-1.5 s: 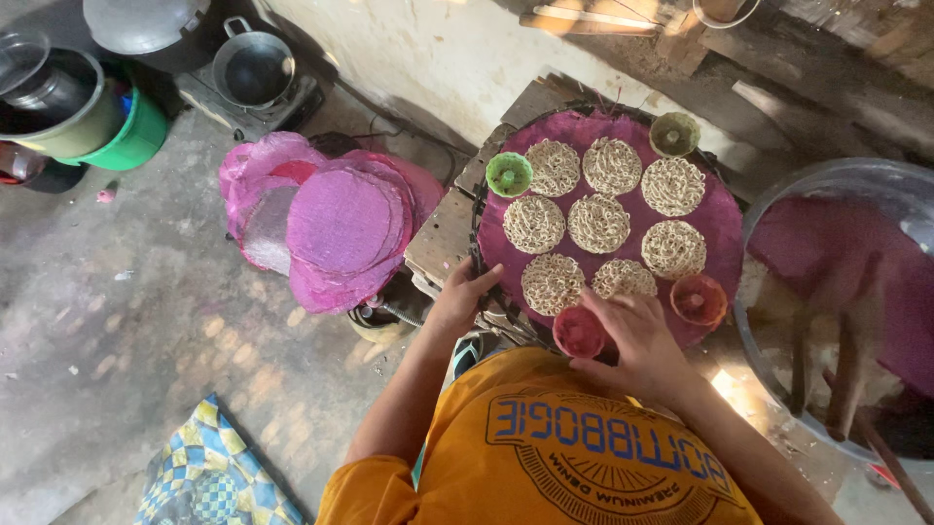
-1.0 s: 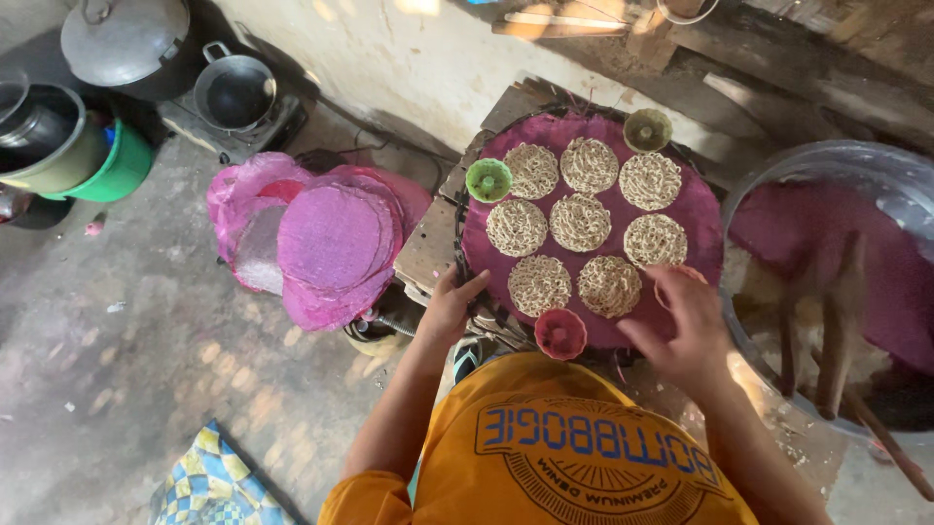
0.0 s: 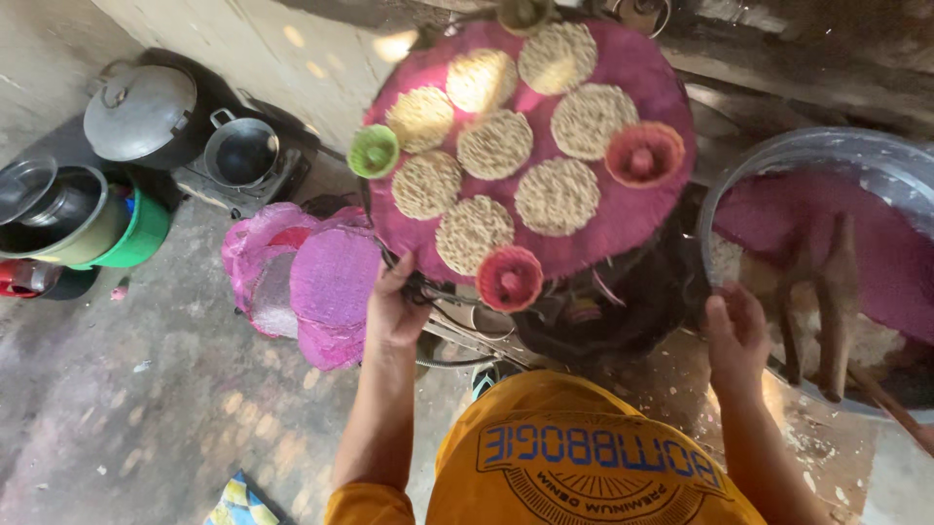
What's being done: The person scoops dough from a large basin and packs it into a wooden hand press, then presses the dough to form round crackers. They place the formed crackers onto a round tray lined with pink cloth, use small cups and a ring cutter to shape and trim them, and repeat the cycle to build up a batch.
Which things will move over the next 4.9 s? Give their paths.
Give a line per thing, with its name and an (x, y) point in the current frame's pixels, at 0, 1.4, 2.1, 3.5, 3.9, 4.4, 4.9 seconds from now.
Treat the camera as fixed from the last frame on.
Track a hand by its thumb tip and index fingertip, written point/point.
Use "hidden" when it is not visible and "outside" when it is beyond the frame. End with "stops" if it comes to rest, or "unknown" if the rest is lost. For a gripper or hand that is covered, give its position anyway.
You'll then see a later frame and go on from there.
round tray of crackers on pink cloth: (522, 149) (484, 88) (465, 135) (524, 179) stops
black scalloped bowl of molds: (613, 306) (578, 289) (563, 279) (582, 302) (604, 311) (608, 318) (665, 318)
large grey dough basin: (829, 270) (829, 270) (829, 270) (829, 270) (811, 267) (862, 271) (931, 272)
left hand: (407, 254)/(406, 235) (350, 54)/(362, 54) (359, 101)/(366, 93) (459, 256)/(464, 242) (567, 346)/(554, 317) (593, 369)/(578, 335) (658, 418)/(629, 378)
right hand: (714, 297)/(725, 277) (629, 332)/(636, 325) (611, 307)/(623, 303) (693, 352)/(701, 348) (794, 366)/(809, 361) outside outside

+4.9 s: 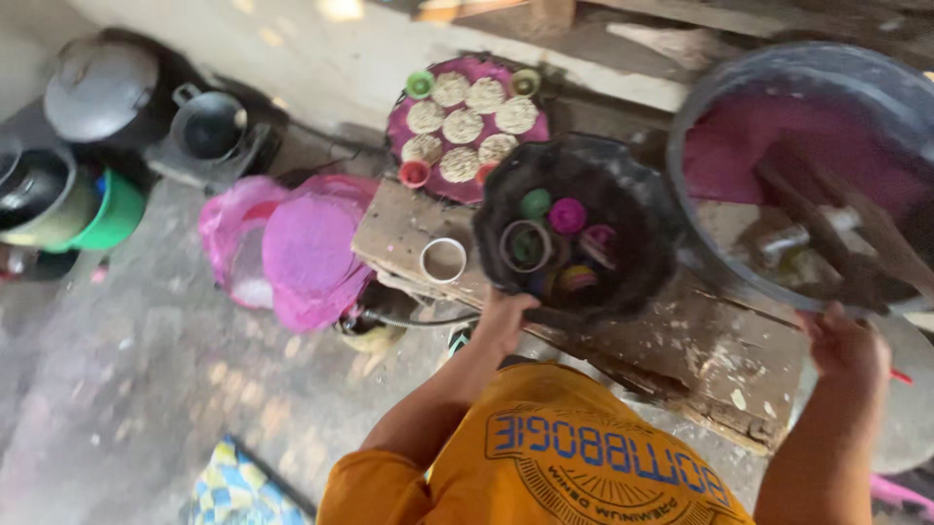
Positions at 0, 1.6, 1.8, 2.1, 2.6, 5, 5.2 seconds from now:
black scalloped bowl of molds: (574, 229) (627, 192) (627, 192) (627, 192) (627, 192) hidden hidden
large grey dough basin: (817, 178) hidden hidden (764, 160) stops
round bamboo lattice tray: hidden hidden hidden (430, 319) (327, 263) hidden hidden
round pink mesh cloth: hidden hidden hidden hidden hidden (268, 195) (235, 158)
left hand: (539, 295)/(520, 266) (426, 219)/(428, 219) (425, 238)/(425, 238) (389, 346)/(387, 338) (290, 372)/(281, 359) (296, 213)/(294, 205) (252, 180)/(242, 164)

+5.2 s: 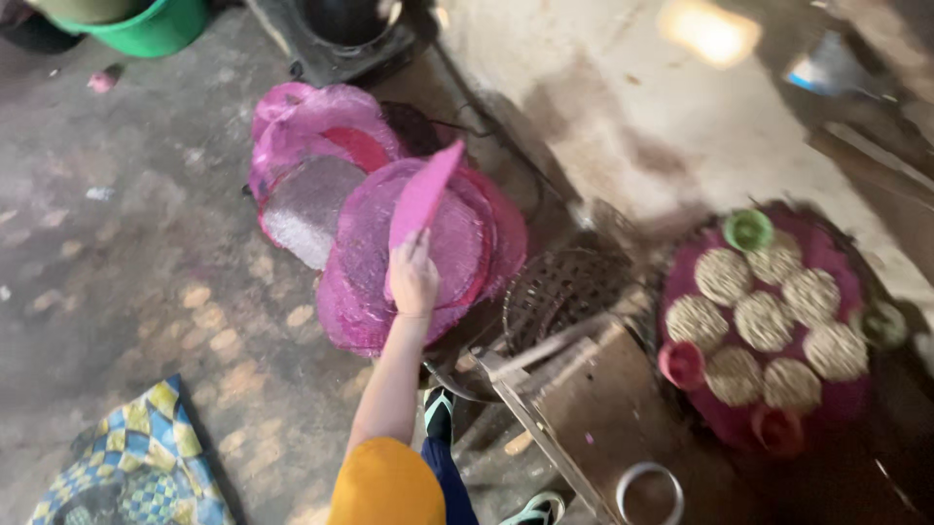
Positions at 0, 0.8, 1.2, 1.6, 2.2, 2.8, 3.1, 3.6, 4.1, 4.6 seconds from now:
round pink mesh cloth: (423, 204) outside outside outside outside stops
white ring cutter: (649, 496) (649, 496) (649, 496) (649, 496) outside outside outside outside stops
left hand: (426, 248)/(429, 220) outside outside outside outside outside outside outside outside outside
right hand: outside/(829, 492) outside outside outside outside outside unknown

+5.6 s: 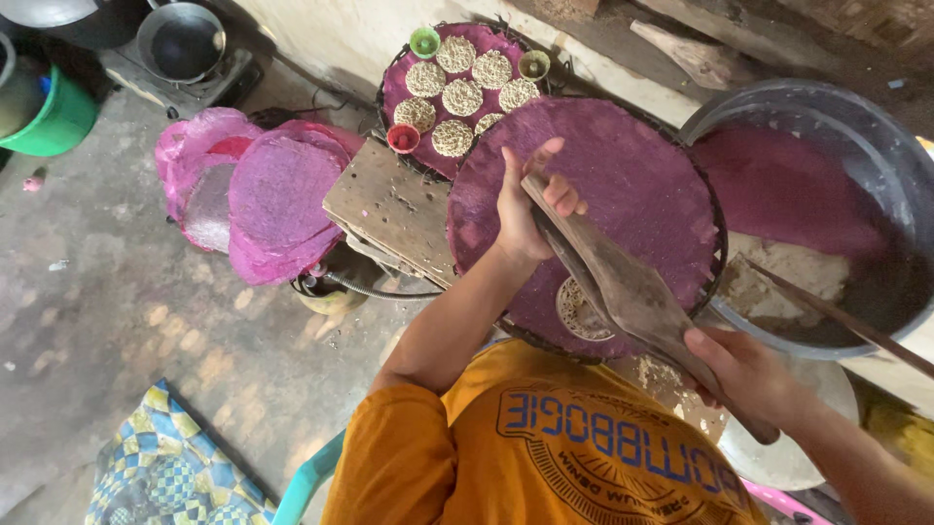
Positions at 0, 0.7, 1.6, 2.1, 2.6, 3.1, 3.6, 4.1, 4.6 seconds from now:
white ring cutter: (591, 306) (591, 306) (589, 311) (593, 309) (528, 270) (539, 270) (529, 263) stops
wooden press half with metal barrel: (606, 292) (636, 251) (479, 283) (474, 285) (484, 281) (460, 212) (616, 208) (806, 309) (738, 228)
wooden press half with white plunger: (642, 299) (672, 244) (445, 243) (434, 245) (443, 242) (497, 219) (653, 197) (858, 369) outside
left hand: (500, 150)/(557, 143) (587, 232)/(604, 188) (512, 224)/(494, 198) (502, 225)/(482, 197) (502, 225)/(482, 194) (517, 227)/(496, 199) (610, 219)/(586, 211) (725, 306)/(743, 291) (786, 195)/(841, 183)
right hand: (688, 331)/(692, 372) (719, 297)/(683, 336) (618, 299)/(636, 303) (624, 303)/(633, 301) (564, 256)/(571, 258) (595, 270)/(569, 252) (688, 218)/(638, 235) (882, 314)/(906, 306) (931, 308)/outside

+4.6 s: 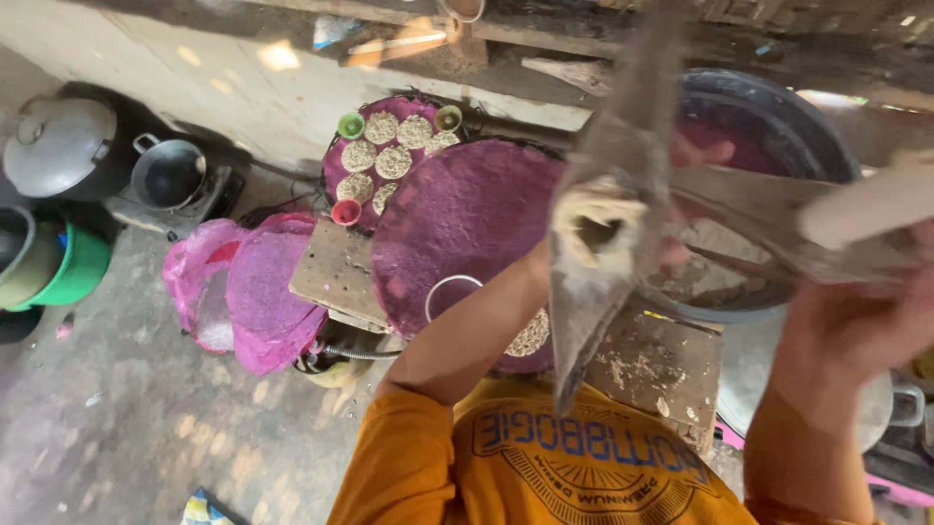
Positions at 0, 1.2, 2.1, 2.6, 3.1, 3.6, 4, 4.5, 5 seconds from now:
wooden press half with metal barrel: (601, 226) (601, 288) (674, 262) (690, 247) (667, 201) (705, 226) (689, 187) (712, 211) (687, 187)
wooden press half with white plunger: (832, 233) (684, 282) (689, 302) (691, 294) (683, 284) (693, 297) (695, 287) (687, 289) (700, 282)
long wooden spatula: (730, 264) (805, 261) (866, 245) outside (926, 193) outside outside outside (857, 183)
lump of pale dough: hidden (719, 256) (742, 222) (759, 213) (713, 172) (761, 206) (740, 169) (760, 205) (721, 169)
left hand: (626, 187)/(670, 164) (633, 312)/(638, 261) (673, 265)/(682, 209) (686, 250)/(692, 214) (683, 197)/(672, 163) (708, 217)/(706, 190) (697, 180)/(687, 164) (708, 206)/(705, 187) (722, 183)/(709, 175)
right hand: (822, 251)/(864, 224) (746, 262)/(736, 256) (848, 261)/(810, 249) (870, 217)/(848, 177) outside/(925, 173) (842, 219)/(822, 208) outside (813, 205)/(828, 188) (823, 191)/(855, 170)

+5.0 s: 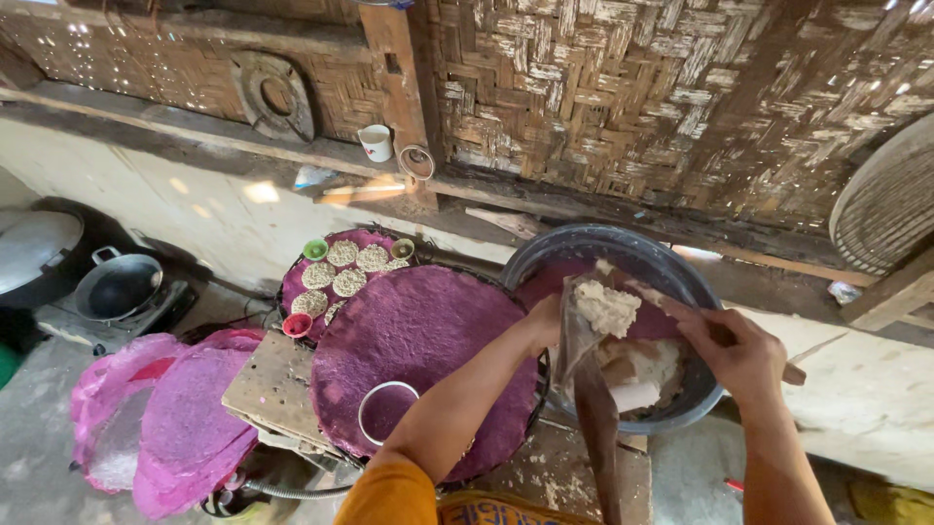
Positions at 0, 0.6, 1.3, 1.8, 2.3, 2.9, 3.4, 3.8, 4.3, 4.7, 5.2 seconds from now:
wooden press half with metal barrel: (579, 321) (589, 331) (576, 326) (600, 346) (574, 306) (599, 330) (594, 334) (470, 285) (388, 388) (394, 402) (384, 380)
wooden press half with white plunger: (598, 408) (586, 404) (583, 409) (584, 415) (607, 395) (606, 403) (596, 402) (530, 379) (491, 362) (457, 343) (394, 354)
long wooden spatula: (700, 322) (724, 341) (734, 307) (750, 323) (663, 341) (697, 380) (688, 381) (735, 426) (647, 420) stops
lump of pale dough: (606, 308) (619, 315) (590, 309) (614, 339) (582, 291) (612, 316) (606, 308) (474, 278) (389, 388) (400, 405) (398, 393)
left hand: (603, 318)/(597, 312) (591, 330)/(580, 314) (573, 329)/(566, 320) (602, 345)/(599, 323) (584, 302)/(580, 298) (592, 321)/(591, 304) (594, 321)/(591, 309) (507, 303)/(518, 270) (396, 424)/(415, 354) (401, 431)/(407, 382) (392, 403)/(392, 364)
right hand: (681, 328)/(702, 313) (739, 353)/(747, 343) (743, 319)/(759, 303) (659, 346)/(654, 321) (676, 370)/(674, 352) (666, 363)/(683, 362) (656, 361)/(672, 357) (666, 380)/(689, 365) (537, 368)/(468, 346) (462, 349)/(429, 345) (424, 445)/(400, 354)

